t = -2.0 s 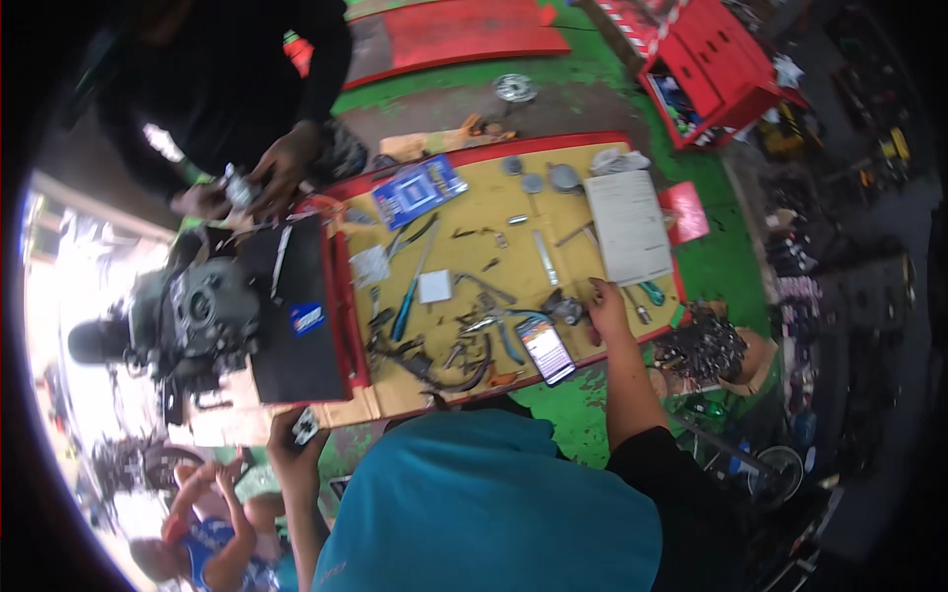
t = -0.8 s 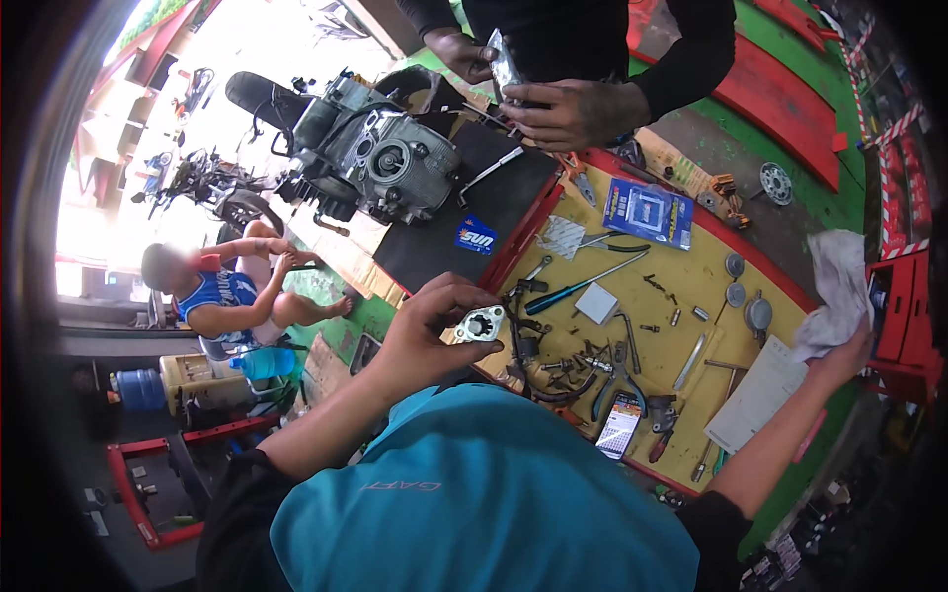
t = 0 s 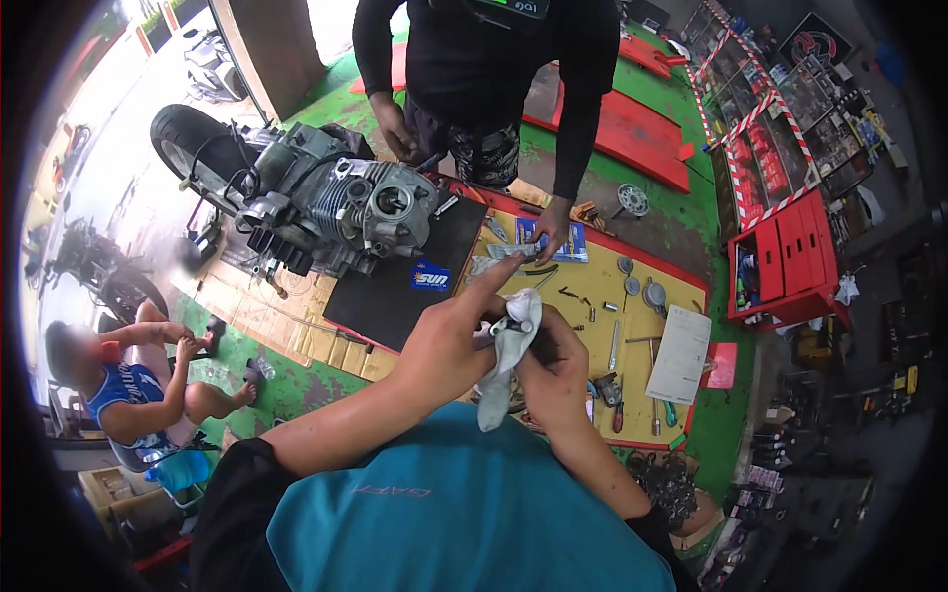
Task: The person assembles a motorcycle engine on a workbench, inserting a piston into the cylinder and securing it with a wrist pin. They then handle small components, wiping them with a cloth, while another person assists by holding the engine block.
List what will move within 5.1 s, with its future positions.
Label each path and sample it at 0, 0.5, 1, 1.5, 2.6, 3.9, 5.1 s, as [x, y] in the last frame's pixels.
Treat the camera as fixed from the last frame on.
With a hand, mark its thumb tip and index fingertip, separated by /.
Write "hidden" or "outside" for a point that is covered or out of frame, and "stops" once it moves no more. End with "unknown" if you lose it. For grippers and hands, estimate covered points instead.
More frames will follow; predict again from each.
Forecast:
small metal cam chain tensioner: [486, 333] hidden hidden hidden hidden [517, 338] [495, 322]
white cloth rag: [508, 349] [506, 354] [474, 360] [443, 343] [445, 341] [502, 359] [504, 356]
left hand: [502, 349]/[505, 261] [478, 364]/[500, 339] [471, 358]/[484, 296] [445, 306]/[468, 291] [467, 335]/[493, 299] [387, 313]/[393, 286] [497, 347]/[501, 302]
right hand: [508, 347]/[513, 307] [552, 350]/[547, 317] [488, 362]/[500, 320] [478, 375]/[481, 323] [494, 351]/[482, 332] [519, 356]/[527, 329] [523, 321]/[516, 322]

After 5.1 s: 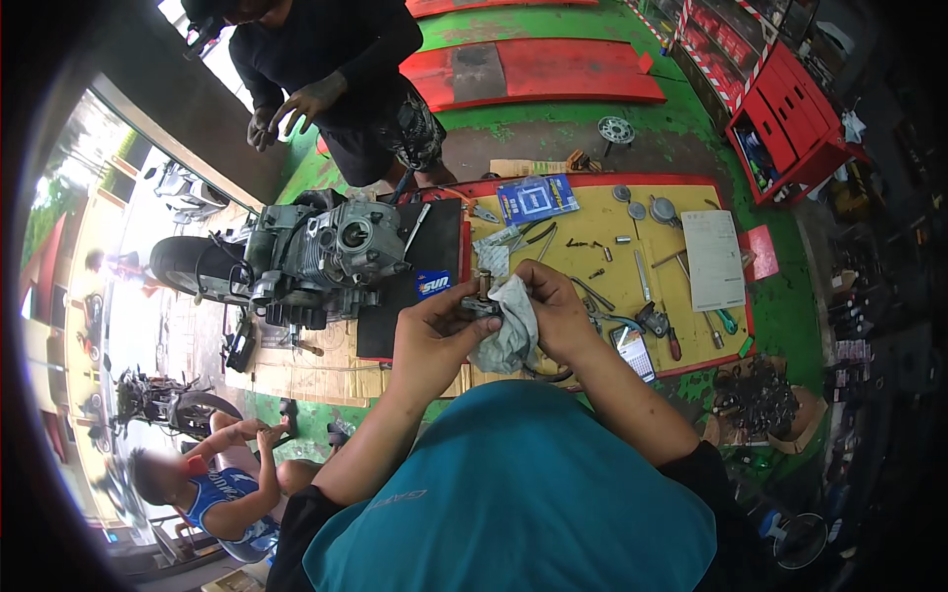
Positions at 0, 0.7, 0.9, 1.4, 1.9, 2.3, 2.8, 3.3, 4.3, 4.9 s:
small metal cam chain tensioner: [480, 300] [435, 352] [438, 370] [441, 369] [436, 373] [462, 352] [434, 340] [420, 360] [420, 347] [399, 341]
white cloth rag: [507, 329] [683, 248] [660, 268] [668, 277] stops
red and black handled screwdriver: [671, 337] [671, 337] [671, 337] [671, 337] [683, 339] [693, 340] [554, 353] [503, 368] [496, 356] [492, 351]
left hand: [489, 323]/[479, 281] [438, 362]/[438, 326] [437, 380]/[441, 343] [437, 374]/[445, 348] [430, 375]/[438, 347] [462, 363]/[465, 322] [445, 338]/[428, 326] [416, 338]/[410, 339] [416, 322]/[416, 341] [410, 322]/[397, 305]
right hand: [505, 290]/[499, 293] [691, 231]/[704, 212] [661, 270]/[673, 246] [585, 355]/[589, 346] [663, 323]/[673, 315] [693, 347]/[697, 340] [582, 370]/[564, 339] [536, 381]/[514, 355] [531, 362]/[520, 335] [526, 350]/[524, 322]

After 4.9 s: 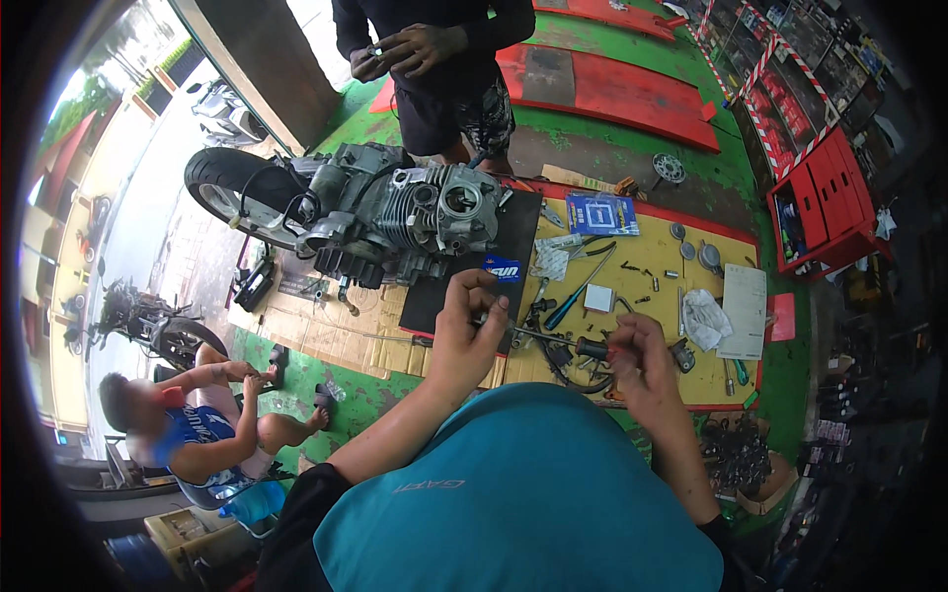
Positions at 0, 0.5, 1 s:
left hand: [502, 303]/[490, 282] [501, 313]/[483, 287] [491, 317]/[472, 292]

